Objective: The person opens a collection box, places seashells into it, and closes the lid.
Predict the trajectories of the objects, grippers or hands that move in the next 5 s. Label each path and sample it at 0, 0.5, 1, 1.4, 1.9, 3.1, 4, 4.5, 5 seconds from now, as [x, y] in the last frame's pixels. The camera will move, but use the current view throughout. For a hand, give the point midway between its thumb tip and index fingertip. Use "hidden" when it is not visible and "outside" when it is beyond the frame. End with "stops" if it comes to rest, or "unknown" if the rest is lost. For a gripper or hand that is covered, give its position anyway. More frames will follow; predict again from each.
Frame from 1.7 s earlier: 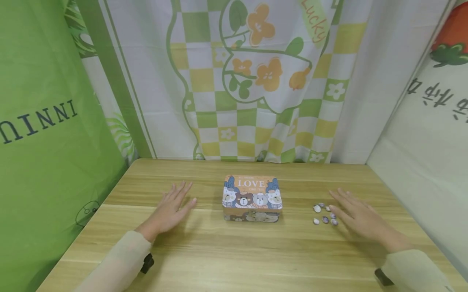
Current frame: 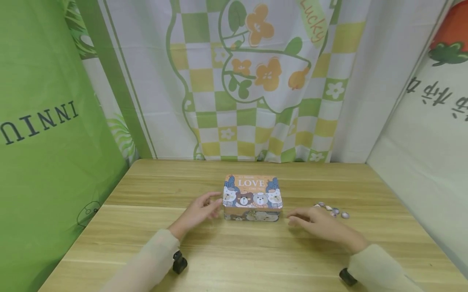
left hand: [227, 197] [229, 195] [229, 195] [230, 195] [230, 194] [230, 189] [230, 184] [230, 180] [229, 173]
right hand: [292, 216] [272, 220] [263, 220] [261, 220] [256, 220] [257, 212] [286, 198] [287, 182] [286, 176]

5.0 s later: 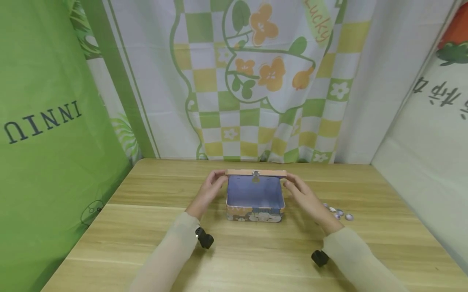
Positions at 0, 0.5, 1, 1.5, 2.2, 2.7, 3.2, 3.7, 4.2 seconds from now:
left hand: [232, 173] [233, 163] [232, 158] [234, 157] [233, 161] [234, 163] [231, 166] [239, 182] [239, 191]
right hand: [289, 177] [287, 168] [285, 163] [282, 162] [280, 167] [280, 167] [285, 170] [290, 173] [296, 177]

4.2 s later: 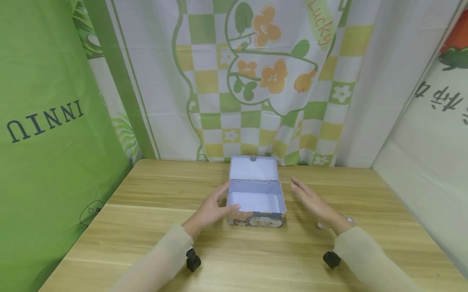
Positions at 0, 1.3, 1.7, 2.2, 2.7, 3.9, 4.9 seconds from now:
larger white seashell: hidden [321, 211] [322, 212] [319, 208] [312, 198] [265, 194] [242, 198]
right hand: [297, 179] [320, 209] [322, 213] [319, 208] [312, 198] [267, 193] [245, 198]

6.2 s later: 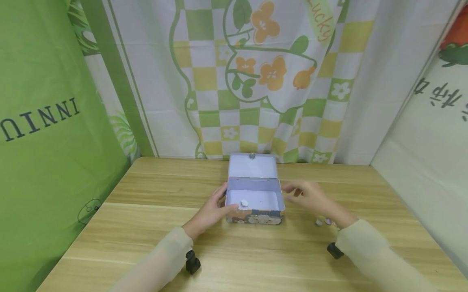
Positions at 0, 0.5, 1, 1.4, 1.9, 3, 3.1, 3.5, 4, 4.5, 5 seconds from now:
small white seashell: [319, 222] [319, 222] [319, 222] [319, 223] [316, 221] [285, 196] [281, 194] [266, 194] [255, 192] [252, 195] [247, 200]
right hand: [289, 194] [308, 207] [317, 222] [318, 223] [317, 220] [290, 196] [286, 196] [270, 194] [259, 193] stops

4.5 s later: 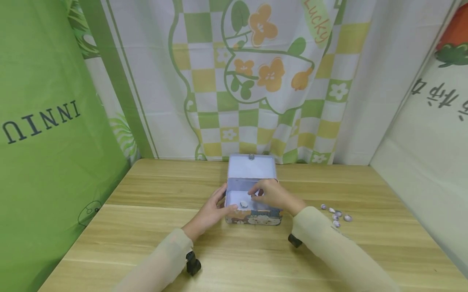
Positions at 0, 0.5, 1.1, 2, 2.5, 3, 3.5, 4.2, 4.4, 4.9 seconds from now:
small purple-gray seashell: [323, 207] [323, 207] [323, 207] [323, 207] [323, 207] [323, 207] [323, 207] [319, 196] [314, 194] [292, 190]
right hand: [256, 196] [258, 195] [271, 194] [314, 194] [325, 203] [324, 206] [324, 205] [319, 195] [314, 192] [293, 188]

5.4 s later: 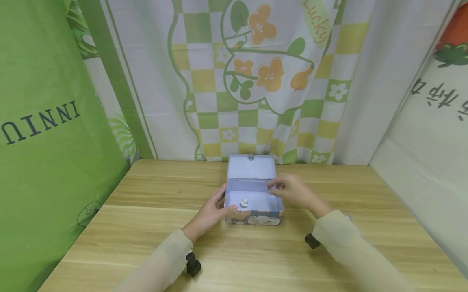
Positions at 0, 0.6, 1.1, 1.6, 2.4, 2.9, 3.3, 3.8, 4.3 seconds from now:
small purple-gray seashell: [270, 189] [253, 194] [252, 196] [251, 205] stops
right hand: [272, 189] [257, 195] [256, 196] [259, 196] [278, 194] [303, 195] [317, 202] [325, 217] [325, 220]

